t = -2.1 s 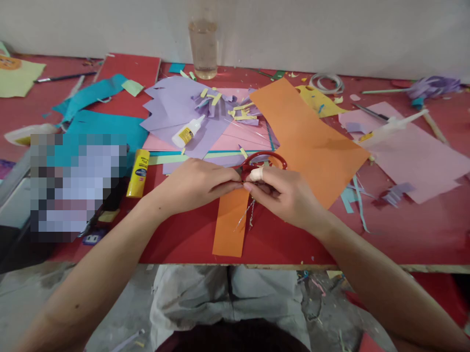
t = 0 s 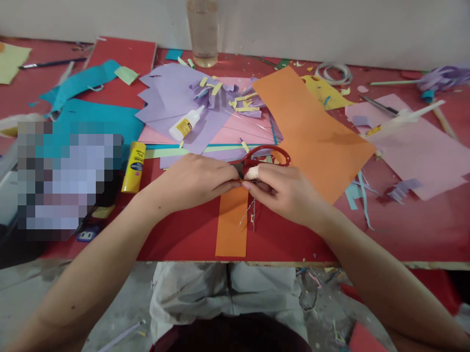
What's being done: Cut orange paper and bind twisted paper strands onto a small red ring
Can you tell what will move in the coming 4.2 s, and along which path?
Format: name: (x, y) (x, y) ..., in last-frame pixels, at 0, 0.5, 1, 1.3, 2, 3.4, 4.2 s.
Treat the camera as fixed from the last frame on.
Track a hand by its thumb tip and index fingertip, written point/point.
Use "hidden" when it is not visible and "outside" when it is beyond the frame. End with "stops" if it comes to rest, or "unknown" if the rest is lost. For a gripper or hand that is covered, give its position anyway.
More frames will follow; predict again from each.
left hand: (239, 182)/(229, 182) (236, 183)/(229, 182) (236, 184)/(228, 183) (236, 184)/(228, 183) (234, 185)/(228, 184) (240, 178)/(247, 176) (240, 178)/(246, 176)

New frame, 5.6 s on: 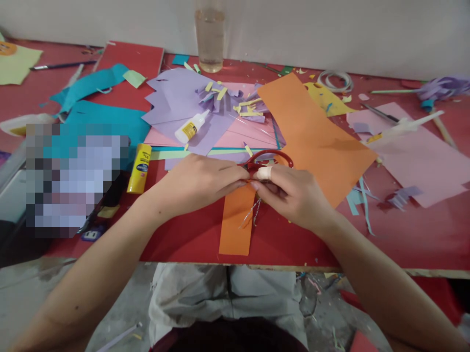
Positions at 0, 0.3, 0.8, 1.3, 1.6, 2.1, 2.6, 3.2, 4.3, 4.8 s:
left hand: (242, 181)/(242, 180) (240, 182)/(240, 181) (241, 182)/(241, 180) (236, 182)/(234, 180) (237, 182)/(234, 179) (237, 182)/(233, 180) (236, 182)/(232, 180) (235, 182)/(231, 180) (240, 185)/(237, 183) (244, 186)/(239, 182)

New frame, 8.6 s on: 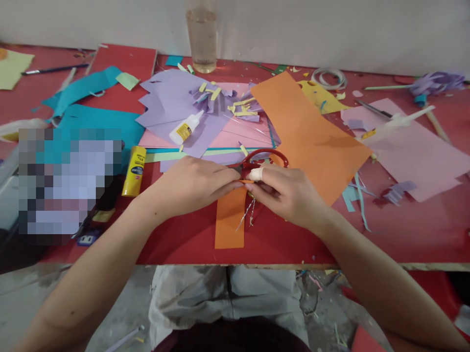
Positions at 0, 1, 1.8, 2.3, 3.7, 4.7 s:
left hand: (239, 185)/(229, 183) (239, 184)/(226, 183) (232, 182)/(222, 183) (231, 182)/(224, 181) (228, 182)/(223, 179) (226, 181)/(223, 179)

